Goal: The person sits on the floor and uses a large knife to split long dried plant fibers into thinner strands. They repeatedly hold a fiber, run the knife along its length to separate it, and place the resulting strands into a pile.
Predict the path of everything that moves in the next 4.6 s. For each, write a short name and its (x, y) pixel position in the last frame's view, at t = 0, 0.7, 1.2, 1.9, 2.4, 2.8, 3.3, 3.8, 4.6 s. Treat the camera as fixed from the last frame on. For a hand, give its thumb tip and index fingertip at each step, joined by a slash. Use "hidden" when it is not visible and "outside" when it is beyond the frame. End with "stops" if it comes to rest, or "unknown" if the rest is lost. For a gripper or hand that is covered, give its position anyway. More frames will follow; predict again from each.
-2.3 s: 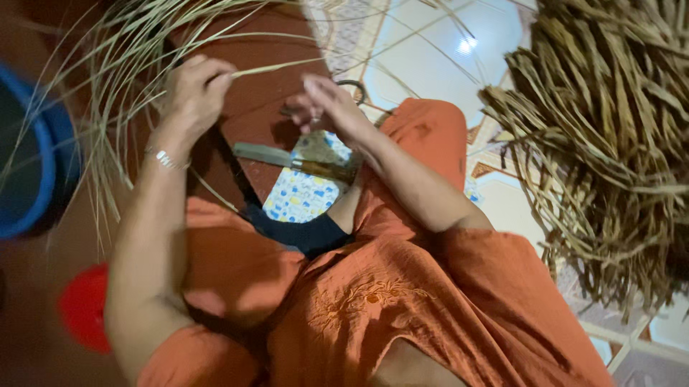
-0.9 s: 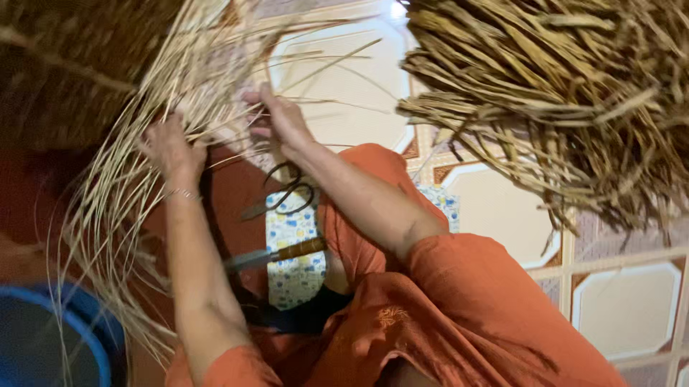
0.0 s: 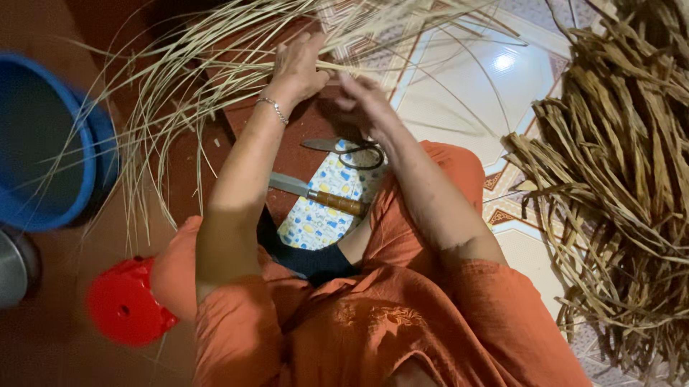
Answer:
bundle of thin pale split fiber strands: (253, 54) (270, 77) (297, 103) (320, 92) (292, 105) (273, 124) (259, 137) (262, 146) (248, 156)
left hand: (329, 79)/(326, 42) (320, 72)/(333, 61) (343, 109)/(337, 78) (347, 52)/(349, 51) (326, 112)/(317, 78) (305, 116)/(303, 128) (284, 136)/(283, 148) (276, 146)/(276, 155) (274, 150)/(276, 158)
right hand: (342, 76)/(344, 81) (389, 48)/(375, 54) (404, 42)/(398, 33) (394, 48)/(393, 37) (351, 73)/(333, 66) (309, 80)/(290, 70) (454, 27)/outside (546, 29)/outside (524, 46)/outside

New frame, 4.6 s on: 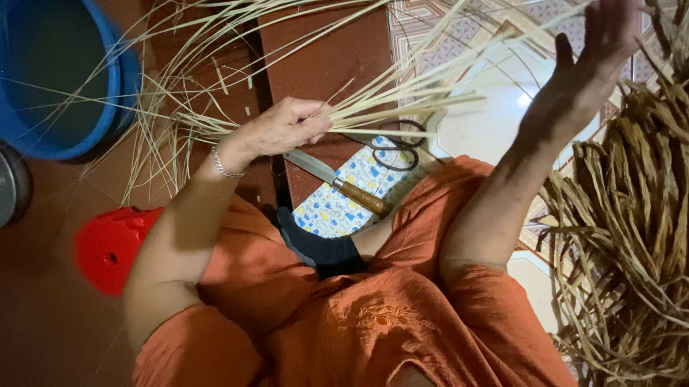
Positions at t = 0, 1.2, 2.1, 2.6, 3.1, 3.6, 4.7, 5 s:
left hand: (329, 121)/(326, 131) (347, 115)/(357, 113) (348, 112)/(362, 101) (350, 116)/(365, 97) (352, 105)/(364, 92) (345, 106)/(354, 100) (343, 127)/(345, 116) (345, 119)/(348, 105)
right hand: (609, 69)/outside (494, 32)/(493, 18) (493, 64)/(497, 71) (491, 79)/(498, 82) (402, 87)/(411, 79) (459, 45)/(463, 56) (545, 44)/(652, 20) (561, 41)/(661, 39)

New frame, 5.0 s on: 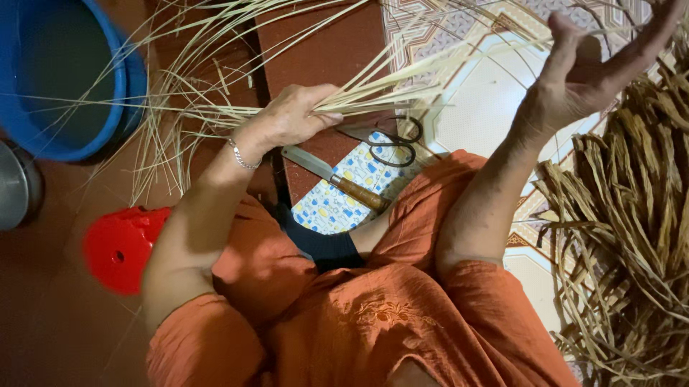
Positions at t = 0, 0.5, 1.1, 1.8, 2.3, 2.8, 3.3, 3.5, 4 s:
left hand: (342, 118)/(345, 103) (347, 101)/(350, 102) (342, 113)/(349, 108) (352, 87)/(346, 95) (353, 96)/(355, 99) (345, 115)/(354, 111) (351, 121)/(357, 111) (355, 130)/(361, 121) (354, 127)/(357, 128)
right hand: (557, 30)/(658, 23) (457, 47)/(528, 2) (468, 32)/(464, 7) (464, 38)/(471, 32) (404, 56)/(412, 58) (559, 23)/outside (514, 23)/outside (475, 37)/(447, 9) (490, 37)/(441, 2)

